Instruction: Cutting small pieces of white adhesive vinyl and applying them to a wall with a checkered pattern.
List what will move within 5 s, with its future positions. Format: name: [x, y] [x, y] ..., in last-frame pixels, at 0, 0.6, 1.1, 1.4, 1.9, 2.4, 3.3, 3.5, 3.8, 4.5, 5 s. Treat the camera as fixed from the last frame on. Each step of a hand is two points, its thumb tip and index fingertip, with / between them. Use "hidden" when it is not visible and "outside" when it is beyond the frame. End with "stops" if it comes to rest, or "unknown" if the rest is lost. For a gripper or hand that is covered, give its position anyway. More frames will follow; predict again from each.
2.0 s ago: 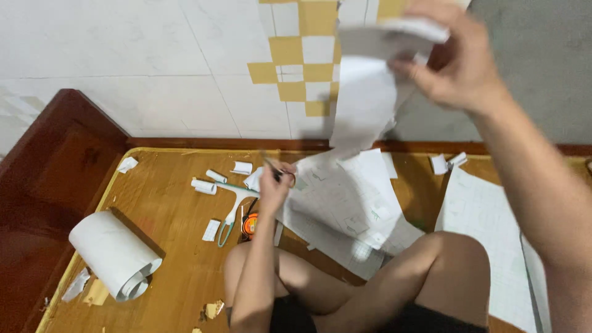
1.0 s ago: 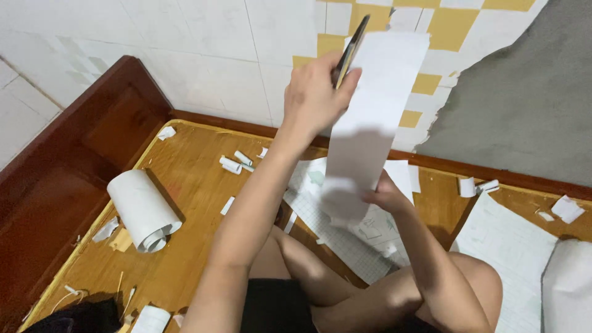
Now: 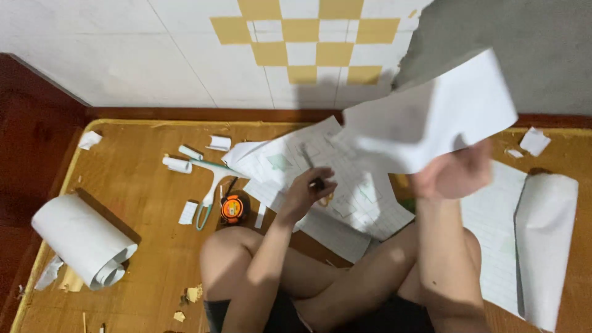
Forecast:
orange-handled scissors: [316, 180] [340, 193] [343, 197] [392, 196] [440, 173] [422, 178] [396, 170] [397, 172] [395, 166] [383, 155] [324, 154]
white vinyl strip: [430, 120] [435, 132] [428, 110] [466, 109] [496, 114] [462, 133] [440, 142] [441, 142] [435, 142] [424, 142] [408, 135]
left hand: [322, 179]/[329, 172] [360, 206]/[353, 184] [350, 199]/[348, 187] [413, 223]/[404, 187] [457, 197]/[440, 184] [434, 196]/[422, 199] [409, 181]/[406, 182] [408, 181]/[407, 179] [406, 176]/[404, 177] [398, 162]/[391, 169] [345, 162]/[340, 141]
right hand: [480, 146]/[465, 102] [448, 147]/[454, 105] [431, 116]/[453, 104] [471, 117]/[495, 105] [488, 127]/[526, 113] [461, 138]/[487, 136] [434, 144]/[454, 153] [437, 138]/[457, 149] [432, 142]/[450, 154] [413, 145]/[434, 151] [400, 158]/[421, 130]

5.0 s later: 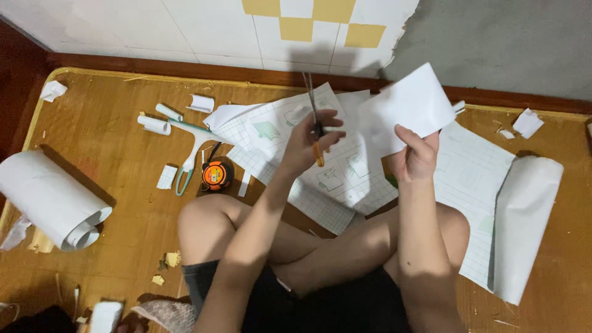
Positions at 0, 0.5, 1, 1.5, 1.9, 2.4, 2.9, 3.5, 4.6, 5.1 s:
orange-handled scissors: [317, 125] [309, 141] [302, 147] [327, 176] [375, 188] [373, 168] [372, 164] [371, 161] [292, 168] [296, 171]
white vinyl strip: [407, 109] [380, 118] [383, 130] [439, 99] [429, 104] [411, 106] [407, 108] [401, 104] [380, 129] [370, 134]
left hand: [339, 135]/[335, 111] [335, 145]/[319, 134] [330, 153]/[315, 142] [349, 170]/[341, 150] [397, 199]/[392, 166] [391, 184]/[381, 152] [388, 181]/[372, 142] [387, 182]/[374, 140] [272, 182]/[320, 150] [270, 179]/[313, 161]
right hand: [396, 133]/[421, 104] [377, 153]/[396, 108] [411, 124]/[431, 116] [428, 114]/[461, 111] [425, 123]/[456, 114] [405, 125]/[437, 118] [398, 125]/[432, 121] [404, 125]/[432, 122] [396, 148]/[390, 109] [382, 150]/[381, 125]

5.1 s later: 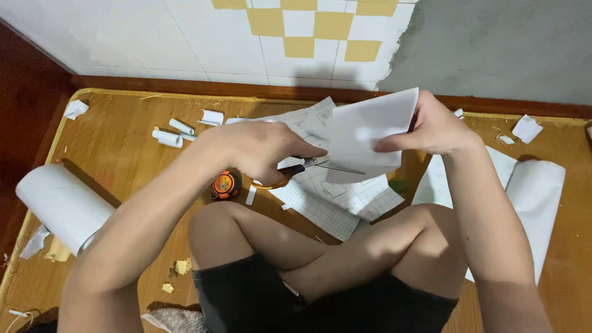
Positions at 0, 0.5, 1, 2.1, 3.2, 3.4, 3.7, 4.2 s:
orange-handled scissors: [301, 167] [306, 168] [306, 166] [274, 163] [303, 166] [305, 164] [299, 162] [300, 158]
white vinyl strip: [370, 134] [371, 133] [371, 135] [391, 133] [354, 138] [354, 135] [350, 136] [349, 131]
left hand: [276, 175]/[317, 159] [283, 179]/[319, 162] [286, 175]/[322, 159] [251, 176]/[295, 160] [282, 173]/[286, 160] [287, 178]/[284, 163] stops
right hand: [381, 149]/[380, 125] [384, 151]/[381, 124] [385, 153]/[381, 125] [408, 149]/[406, 120] [372, 154]/[367, 126] [372, 151]/[367, 125] [370, 154]/[362, 126] [369, 155]/[363, 127]

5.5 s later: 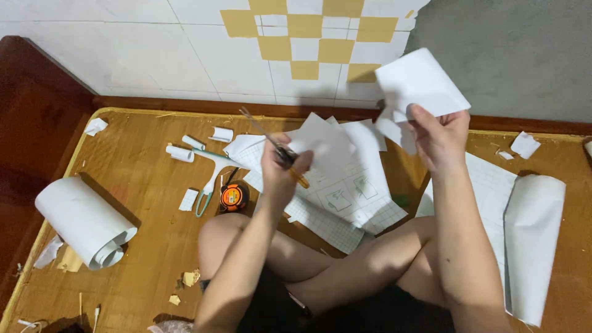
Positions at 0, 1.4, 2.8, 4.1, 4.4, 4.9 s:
orange-handled scissors: [281, 154] [315, 164] [351, 178] [359, 177] [352, 177] [333, 150]
white vinyl strip: [421, 91] [419, 103] [438, 102] [443, 108] [444, 110] [425, 110]
small white vinyl square: [321, 146] [360, 149] [387, 137] [395, 145] [397, 145] [369, 145]
left hand: [313, 154]/[291, 139] [335, 180]/[334, 129] [364, 200]/[359, 160] [375, 196]/[362, 146] [368, 195]/[354, 148] [363, 157]/[349, 128]
right hand: [406, 111]/[421, 103] [410, 154]/[404, 105] [379, 139]/[393, 126] [388, 149]/[421, 120] [404, 149]/[421, 123] [372, 162]/[383, 122]

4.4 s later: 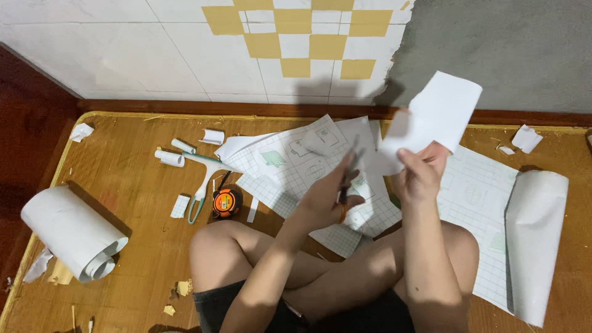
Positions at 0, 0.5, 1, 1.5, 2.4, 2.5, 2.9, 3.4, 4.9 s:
orange-handled scissors: [347, 180] [325, 154] [291, 170] [314, 173] [356, 163] [359, 175] [366, 180] stops
white vinyl strip: [442, 109] [422, 110] [483, 109] [441, 113] [485, 116] [503, 117] [490, 114] [481, 116] [470, 121]
small white vinyl square: [393, 146] [364, 148] [348, 154] [392, 157] [432, 142] [444, 142] [433, 145] [427, 147] [416, 156]
left hand: [363, 199]/[348, 150] [357, 161]/[341, 131] [326, 159]/[311, 155] [346, 171]/[327, 157] [384, 173]/[373, 149] [382, 184]/[374, 155] [377, 204]/[370, 172] [376, 202]/[374, 160] [378, 208]/[372, 160]
right hand: [400, 151]/[418, 122] [367, 166]/[378, 124] [395, 150]/[431, 106] [378, 149]/[412, 142] [413, 146]/[439, 132] [426, 145]/[453, 132] [412, 156]/[432, 145] [408, 157]/[426, 145] [398, 165]/[412, 155]

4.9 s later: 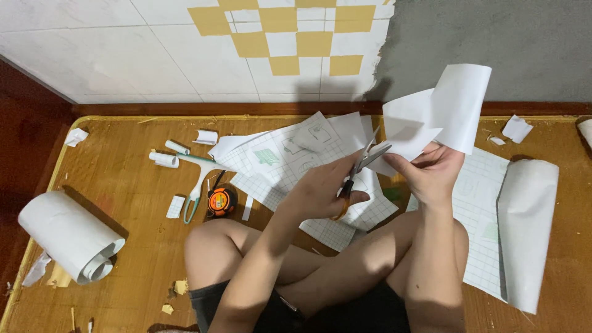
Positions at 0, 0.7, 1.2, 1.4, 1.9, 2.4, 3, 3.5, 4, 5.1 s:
orange-handled scissors: [352, 174] [355, 173] [354, 170] [354, 172] [307, 160] [314, 159] [340, 180] [340, 177] [340, 175] [271, 140]
white vinyl strip: [451, 108] [444, 110] [441, 108] [441, 107] [427, 109] [409, 112] [425, 109] [415, 110] [413, 110] [374, 127]
small white vinyl square: [402, 145] [399, 148] [398, 148] [397, 148] [385, 153] [374, 159] [385, 148] [380, 154] [380, 155] [352, 174]
left hand: [368, 198]/[361, 152] [368, 198]/[364, 145] [367, 196]/[363, 142] [365, 198]/[362, 142] [333, 169]/[327, 130] [337, 163]/[332, 141] [352, 199]/[348, 164] [352, 195]/[344, 153] [354, 196]/[345, 146] [302, 138]/[285, 118]
right hand: [385, 155]/[399, 145] [385, 157]/[397, 147] [382, 157]/[395, 147] [380, 156]/[392, 144] [377, 164]/[386, 150] [370, 172]/[379, 152] [375, 160]/[386, 144] [369, 165]/[383, 146] [368, 163]/[380, 148] [348, 189]/[364, 176]

